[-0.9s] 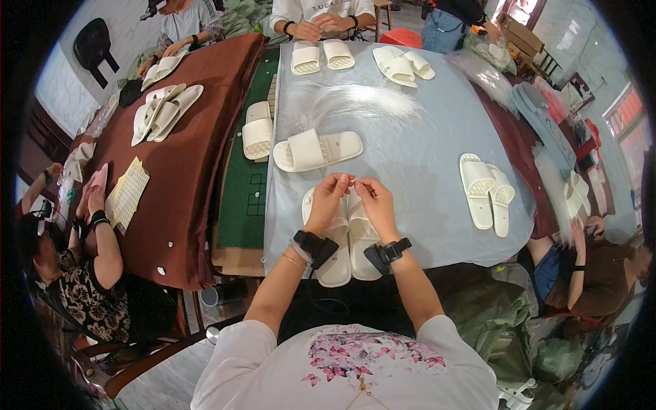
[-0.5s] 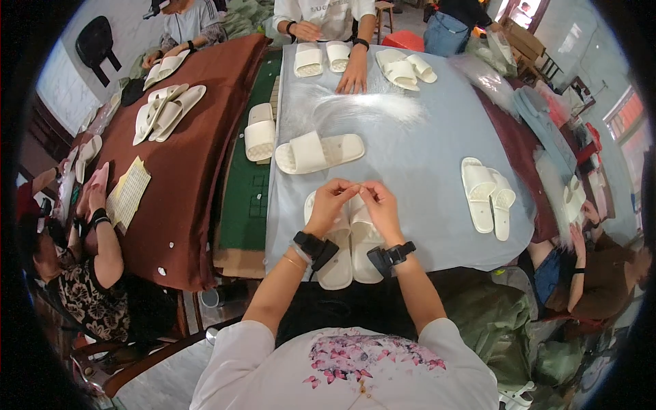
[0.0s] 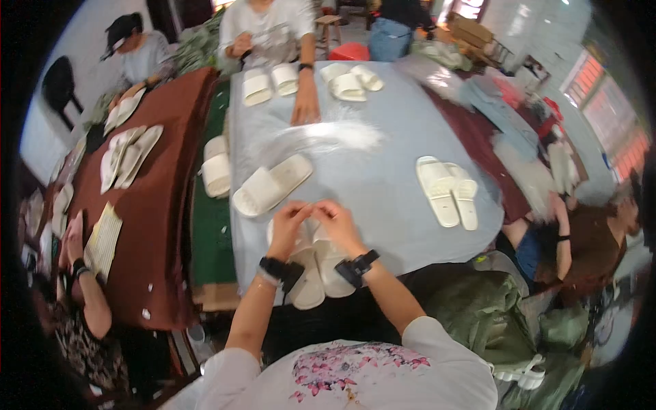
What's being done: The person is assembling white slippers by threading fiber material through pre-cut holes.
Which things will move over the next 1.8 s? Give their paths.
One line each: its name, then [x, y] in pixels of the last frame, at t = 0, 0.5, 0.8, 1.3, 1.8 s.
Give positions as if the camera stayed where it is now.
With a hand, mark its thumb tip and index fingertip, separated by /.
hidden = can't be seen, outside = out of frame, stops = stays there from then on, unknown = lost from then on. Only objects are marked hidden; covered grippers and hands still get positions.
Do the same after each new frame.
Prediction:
thin translucent fiber strand: [312, 208] [327, 198] [326, 194] [320, 199] [338, 187]
left hand: [308, 209]/[310, 209] [262, 206]/[253, 197] [208, 239]/[190, 232] [200, 241]/[200, 244] [224, 225]/[224, 226]
right hand: [316, 210]/[316, 208] [329, 200]/[328, 200] [331, 197]/[328, 196] [325, 202]/[324, 200] [340, 188]/[337, 185]

